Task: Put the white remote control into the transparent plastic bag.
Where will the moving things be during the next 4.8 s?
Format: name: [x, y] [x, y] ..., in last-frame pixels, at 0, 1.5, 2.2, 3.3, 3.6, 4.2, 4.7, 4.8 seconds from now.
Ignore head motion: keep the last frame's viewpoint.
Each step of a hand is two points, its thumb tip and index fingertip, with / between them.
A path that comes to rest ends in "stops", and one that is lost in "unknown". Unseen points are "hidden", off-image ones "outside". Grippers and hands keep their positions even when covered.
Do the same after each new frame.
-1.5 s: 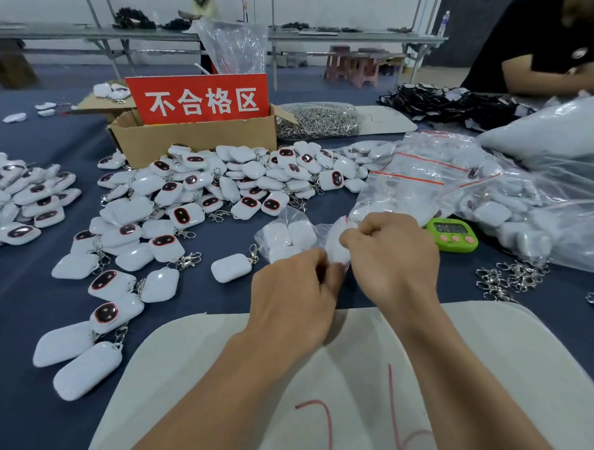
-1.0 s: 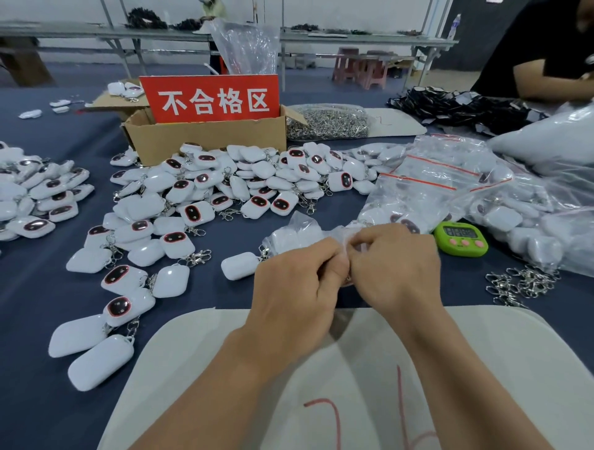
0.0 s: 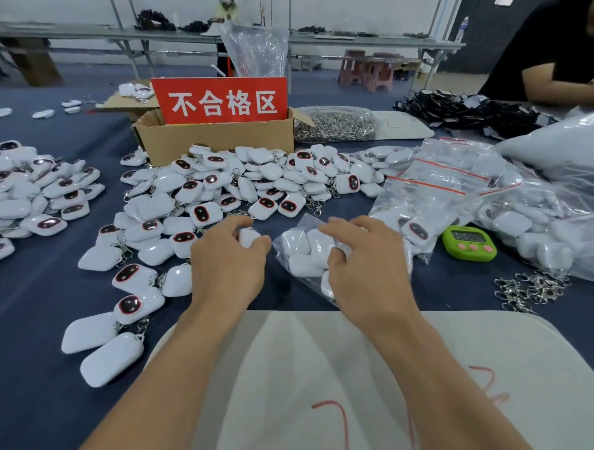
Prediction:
transparent zip bag of remotes: [310, 255] [310, 255] [310, 255] [310, 255] [310, 255] [325, 255] [309, 239] [307, 240]
white keychain remote: [249, 238] [307, 245] [308, 251] [313, 242] [330, 236] [387, 236] hidden hidden
left hand: [261, 234]/[250, 218] [297, 229]/[307, 218] [311, 241]/[314, 220] [310, 255]/[308, 243] [330, 244]/[328, 204] [391, 305]/[347, 304] [357, 269]/[355, 283] [357, 277]/[353, 288]
right hand: [339, 248]/[320, 225] [313, 250]/[299, 249] [314, 260]/[301, 259] [322, 241]/[320, 234] [338, 228]/[333, 216] [397, 219]/[404, 233] [356, 238]/[361, 262] [357, 254]/[358, 271]

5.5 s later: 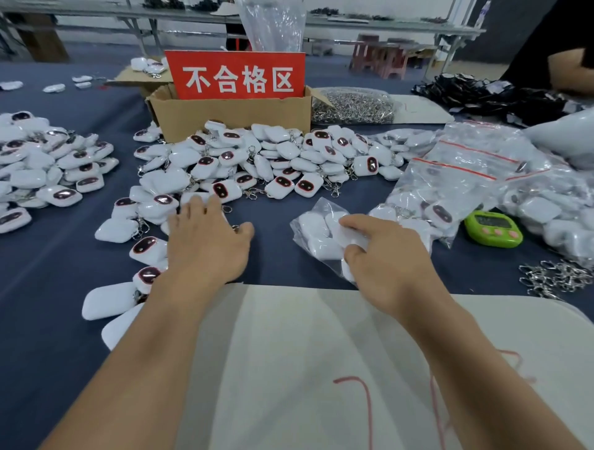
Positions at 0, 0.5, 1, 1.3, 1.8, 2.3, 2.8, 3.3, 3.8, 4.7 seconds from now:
transparent zip bag of remotes: [325, 238] [322, 232] [352, 262] stops
white keychain remote: [251, 220] [277, 222] [278, 219] [273, 205] [311, 198] [341, 216] [332, 214] [335, 209] [330, 203] [357, 210]
white keychain remote: [193, 199] hidden hidden hidden [235, 219] stops
left hand: [244, 221]/[211, 197] [260, 215]/[232, 199] [281, 217]/[278, 202] [275, 211]/[285, 182] [308, 185]/[327, 190] [326, 196]/[358, 203] [334, 210]/[350, 212] [329, 207]/[356, 208] [331, 207]/[352, 203] [348, 230]/[358, 191]
right hand: [355, 239]/[341, 212] [350, 242]/[336, 219] [338, 224]/[332, 223] [337, 224]/[326, 229] [363, 196]/[345, 196] [343, 212]/[325, 207] [337, 208]/[321, 218] [322, 228]/[318, 208] [331, 225]/[339, 188] [365, 214]/[361, 197]

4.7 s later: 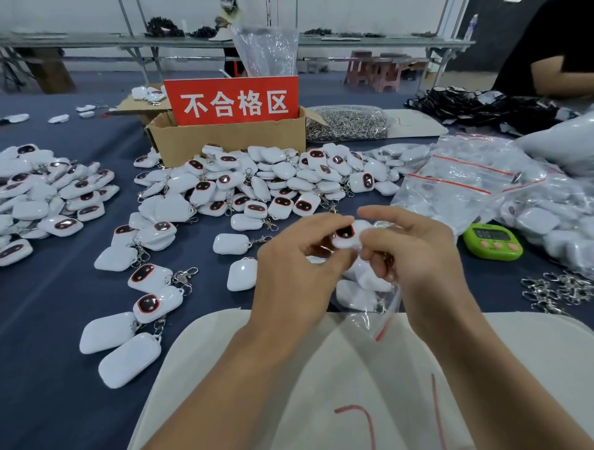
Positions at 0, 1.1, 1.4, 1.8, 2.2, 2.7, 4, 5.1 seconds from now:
transparent zip bag of remotes: [360, 286] [322, 241] [327, 240] [338, 268] stops
white keychain remote: [231, 244] [231, 244] [231, 244] [237, 241] [265, 246] [310, 253] [335, 246] [335, 235]
left hand: [345, 251]/[353, 213] [368, 247]/[367, 261] [360, 232]/[364, 247] [229, 246]/[235, 223] [234, 242]/[229, 219] [313, 231]/[322, 241] [327, 240]/[331, 230] [319, 248]/[330, 214]
right hand: [362, 236]/[356, 218] [363, 259]/[361, 272] [370, 263]/[375, 272] [392, 228]/[373, 228] [364, 259]/[339, 268] [346, 237]/[365, 176] [337, 253]/[327, 240] [346, 238]/[338, 227]

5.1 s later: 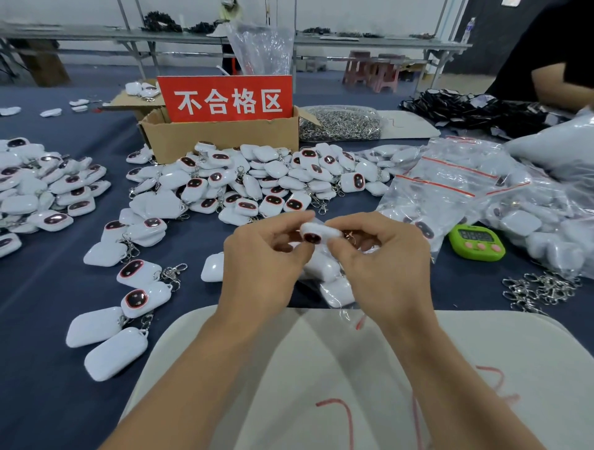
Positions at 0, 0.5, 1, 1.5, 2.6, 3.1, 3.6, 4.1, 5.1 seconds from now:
transparent zip bag of remotes: [329, 276] [329, 276] [322, 249] [315, 238] [316, 259] [316, 259] [316, 259] [326, 260] [324, 264]
white keychain remote: [320, 233] [334, 228] [374, 265] hidden hidden hidden hidden hidden hidden
white keychain remote: [213, 267] [213, 267] [213, 267] [213, 267] hidden [296, 268] [326, 238] [372, 218] [377, 222]
left hand: [306, 246]/[317, 213] [328, 228]/[331, 258] [365, 292]/[353, 292] [346, 252]/[344, 276] [252, 263]/[267, 248] [293, 238]/[300, 225] [306, 227]/[315, 225] [297, 251]/[297, 212] [308, 282]/[289, 217]
right hand: [331, 236]/[322, 226] [343, 226]/[346, 230] [381, 246]/[400, 254] [352, 268]/[358, 282] [351, 259]/[343, 264] [309, 277]/[289, 257] [326, 234]/[314, 235] [378, 213]/[365, 215] [382, 213]/[373, 208]

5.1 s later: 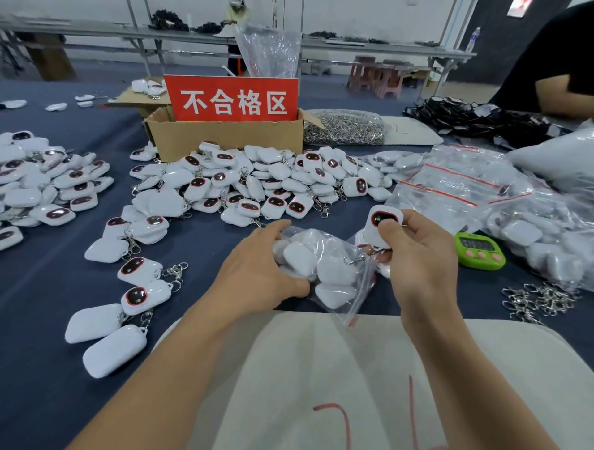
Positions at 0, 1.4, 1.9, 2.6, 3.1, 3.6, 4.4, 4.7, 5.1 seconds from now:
transparent zip bag of remotes: [325, 267] [325, 265] [326, 279] [326, 279] [326, 279] [326, 279] [312, 251] [310, 245] [321, 271]
white keychain remote: [381, 227] [375, 228] [333, 246] [328, 245] [334, 233] [335, 233] [371, 253] [342, 243] hidden
left hand: [308, 284]/[291, 219] [320, 279]/[337, 265] [315, 233]/[329, 222] [325, 235]/[330, 223] [322, 235]/[320, 225] [307, 252]/[329, 200] [357, 277]/[330, 283] [331, 242]/[330, 262] [286, 215]/[296, 228]
right hand: [384, 218]/[375, 213] [377, 222]/[365, 217] [334, 243]/[321, 246] [322, 261]/[313, 242] [342, 239]/[343, 226] [343, 238]/[341, 223] [388, 235]/[389, 252] [345, 242]/[343, 262] [369, 254]/[372, 280]

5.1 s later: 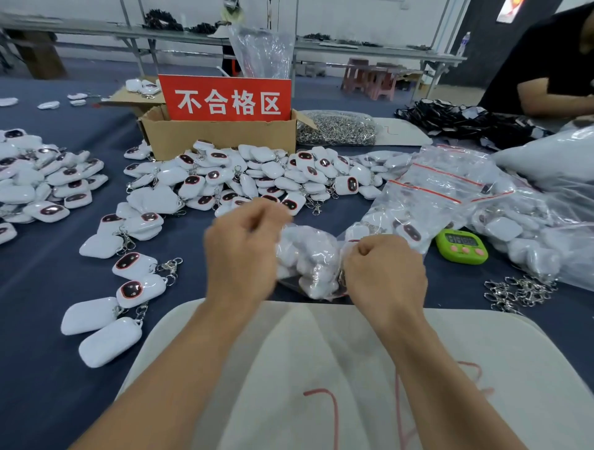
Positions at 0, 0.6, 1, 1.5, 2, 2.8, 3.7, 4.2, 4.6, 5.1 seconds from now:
transparent zip bag of remotes: [311, 260] [297, 258] [297, 258] [297, 258] [297, 258] [297, 258] [297, 258] [297, 258] [297, 258] [316, 246]
white keychain remote: [240, 203] [242, 204] [248, 210] [249, 211] [315, 228] [326, 232] [325, 230] [331, 230] [342, 224] [354, 224]
left hand: [279, 210]/[289, 222] [242, 230]/[247, 199] [248, 231]/[253, 199] [233, 194]/[242, 220] [313, 209]/[321, 213] [323, 226]/[323, 218] [324, 222]/[321, 209] [325, 235]/[334, 210] [335, 226]/[340, 208] [349, 260]/[329, 269]
right hand: [359, 248]/[362, 273] [344, 254]/[330, 253] [354, 249]/[334, 244] [345, 245]/[331, 242] [313, 238]/[307, 224] [328, 230]/[313, 223] [324, 236]/[317, 223] [347, 240]/[335, 224] [357, 215]/[347, 217] [360, 222]/[359, 228]

